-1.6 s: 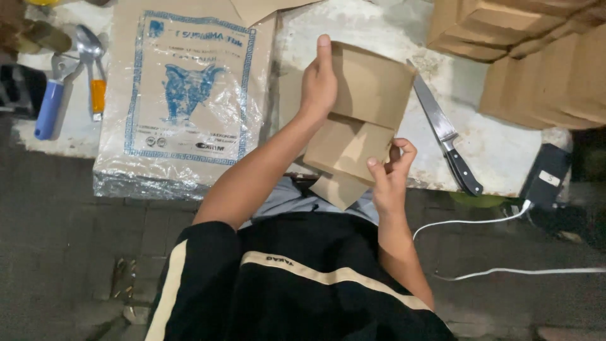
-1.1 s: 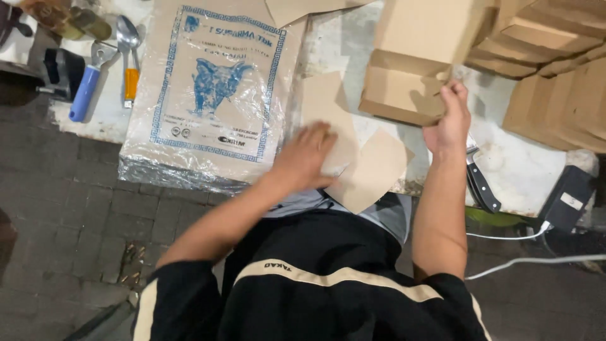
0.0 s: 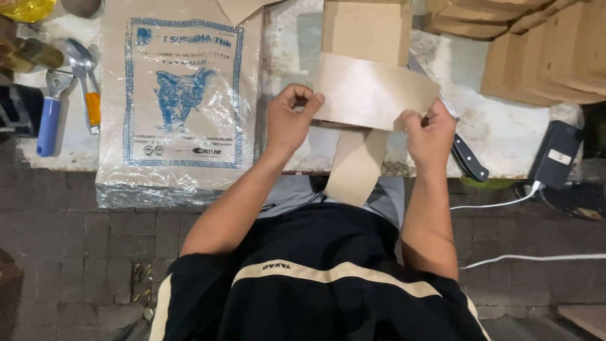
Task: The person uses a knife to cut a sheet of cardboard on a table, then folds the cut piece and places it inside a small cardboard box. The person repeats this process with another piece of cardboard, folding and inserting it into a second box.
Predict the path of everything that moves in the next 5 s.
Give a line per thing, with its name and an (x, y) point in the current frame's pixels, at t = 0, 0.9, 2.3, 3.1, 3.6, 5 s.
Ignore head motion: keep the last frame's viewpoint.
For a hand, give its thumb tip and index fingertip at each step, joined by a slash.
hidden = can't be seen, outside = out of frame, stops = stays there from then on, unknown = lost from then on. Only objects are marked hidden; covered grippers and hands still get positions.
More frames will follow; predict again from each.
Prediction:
small brown cardboard box: (365, 47) (361, 70) (369, 93) (361, 95) (364, 77) hidden
small brown paper sheet: (375, 92) (360, 97) (358, 112) hidden hidden hidden
left hand: (318, 94)/(310, 99) (344, 135)/(321, 120) (326, 93)/(352, 63) (343, 128)/(351, 106) (331, 95)/(314, 69) unknown
right hand: (407, 112)/(412, 99) (393, 106)/(393, 97) (379, 121)/(432, 92) (388, 125)/(398, 108) (402, 107)/(407, 101) (366, 100)/(367, 88)

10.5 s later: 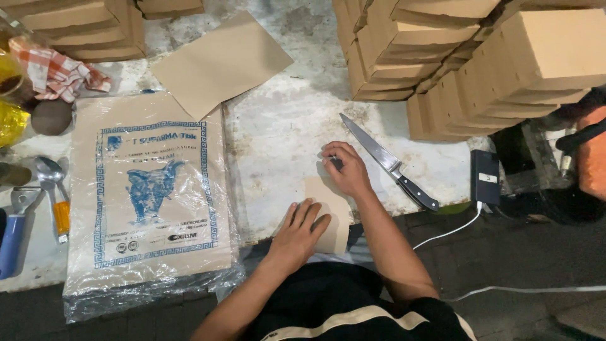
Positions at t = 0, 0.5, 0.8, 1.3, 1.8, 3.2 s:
small brown paper sheet: (327, 214) (315, 194) (298, 183) (297, 189) (236, 153) (212, 104)
small brown cardboard box: (561, 51) hidden hidden hidden hidden (490, 120)
left hand: (311, 245)/(327, 217) (318, 239)/(315, 197) (317, 231)/(299, 182) (313, 232)/(305, 229) (178, 167)/(171, 166) (277, 186)/(263, 152)
right hand: (324, 160)/(324, 156) (367, 160)/(364, 157) (350, 200)/(352, 190) (327, 219)/(326, 198) (386, 185)/(393, 175) (430, 155)/(519, 164)

